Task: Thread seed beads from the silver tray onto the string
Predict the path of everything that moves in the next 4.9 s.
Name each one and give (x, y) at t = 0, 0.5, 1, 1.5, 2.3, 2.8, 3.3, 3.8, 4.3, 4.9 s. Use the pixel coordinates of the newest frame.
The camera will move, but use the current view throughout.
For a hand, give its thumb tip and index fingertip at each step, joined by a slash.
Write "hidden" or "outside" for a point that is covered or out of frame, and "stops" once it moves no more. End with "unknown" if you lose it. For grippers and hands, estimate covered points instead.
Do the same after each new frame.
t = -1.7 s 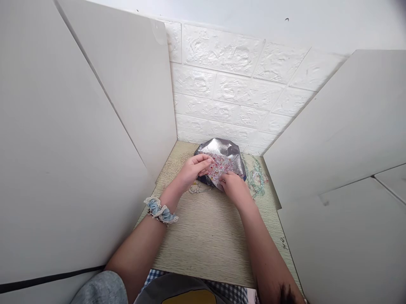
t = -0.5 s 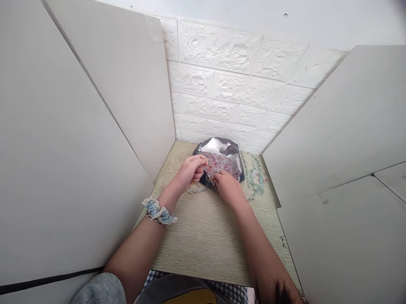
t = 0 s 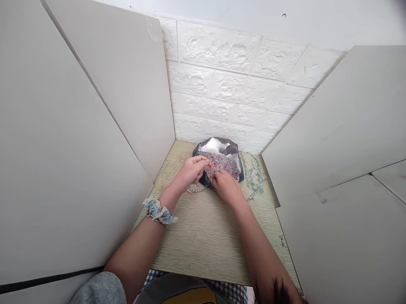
left hand: (209, 163)/(208, 166) (210, 163)/(210, 167) (215, 167)/(216, 169) (218, 170)/(219, 170) (217, 171)/(217, 173) stops
right hand: (214, 178)/(215, 182) (213, 178)/(212, 180) (218, 171)/(216, 172) (219, 169)/(219, 168) (218, 169)/(220, 168) (218, 169)/(220, 168) (219, 169)/(221, 168) (218, 169)/(220, 168) (217, 170)/(220, 169) (215, 171)/(217, 171)

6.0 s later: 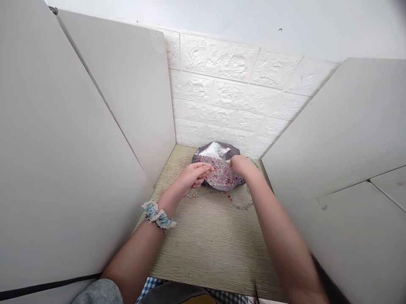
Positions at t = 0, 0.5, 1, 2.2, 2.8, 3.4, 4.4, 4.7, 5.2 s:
left hand: (212, 166)/(213, 172) (213, 168)/(213, 173) (213, 168)/(213, 175) (213, 170)/(214, 176) (218, 176)/(216, 184) (219, 177)/(215, 185) (217, 179)/(212, 187) (218, 179)/(215, 188) (216, 177)/(206, 190)
right hand: (235, 169)/(231, 169) (226, 159)/(229, 160) (227, 167)/(232, 168) (234, 171)/(234, 172) (222, 177)/(221, 178) (220, 180)/(220, 180) (219, 181)/(219, 181) (218, 182)/(217, 182) (215, 181)/(213, 181)

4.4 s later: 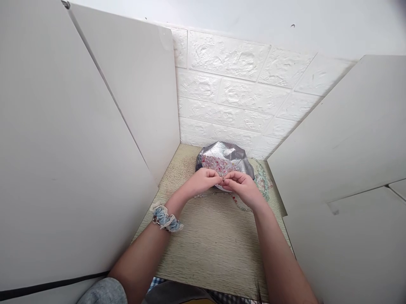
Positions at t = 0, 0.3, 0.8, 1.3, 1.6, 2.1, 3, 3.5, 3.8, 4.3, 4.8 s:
thin string threaded with seed beads: (234, 199) (234, 199) (235, 200) (199, 195) stops
right hand: (225, 182)/(224, 182) (223, 182)/(223, 182) (221, 181)/(218, 182) (224, 181)/(220, 181) (222, 181)/(219, 183) (222, 178)/(221, 177) (223, 178)/(220, 173) (221, 179)/(217, 174) (221, 179)/(218, 174) (219, 180)/(216, 175) (220, 180)/(219, 174)

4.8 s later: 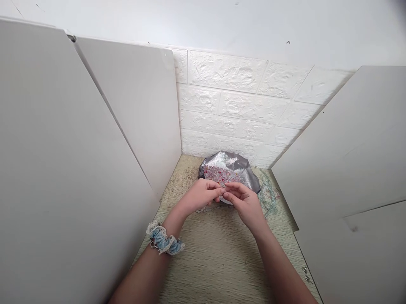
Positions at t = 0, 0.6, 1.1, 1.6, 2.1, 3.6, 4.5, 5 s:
thin string threaded with seed beads: (204, 210) (206, 209) (241, 214) (242, 214) (242, 214) (208, 213) stops
left hand: (225, 191)/(223, 199) (226, 191)/(221, 201) (224, 191)/(221, 200) (204, 183)/(206, 192) (202, 184)/(204, 194) (229, 192)/(231, 198) (216, 181)/(217, 188) (220, 188)/(222, 195)
right hand: (224, 194)/(224, 187) (227, 194)/(223, 197) (250, 181)/(248, 184) (299, 182)/(295, 185) (292, 181)/(288, 182) (229, 195)/(224, 195) (229, 197)/(225, 193) (228, 197)/(227, 201)

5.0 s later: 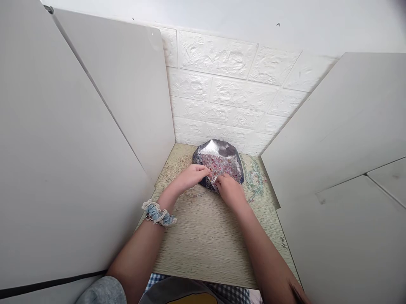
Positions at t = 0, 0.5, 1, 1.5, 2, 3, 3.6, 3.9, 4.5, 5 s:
right hand: (218, 182)/(218, 186) (220, 173)/(218, 173) (218, 174)/(217, 174) (219, 174)/(219, 174) (219, 173)/(220, 173) (218, 174)/(219, 174) (217, 174)/(218, 173) (218, 174)/(219, 172) (216, 175)/(218, 173) (214, 176)/(215, 178)

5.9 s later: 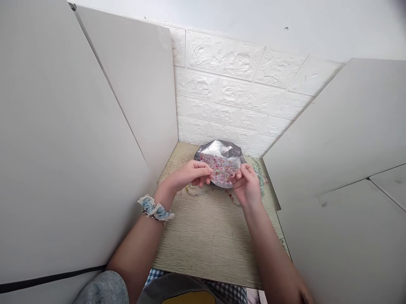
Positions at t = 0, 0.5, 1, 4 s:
left hand: (214, 172)/(210, 180) (198, 172)/(198, 175) (200, 156)/(198, 174) (208, 169)/(204, 178)
right hand: (241, 166)/(243, 169) (265, 166)/(266, 169) (259, 164)/(259, 166) unknown

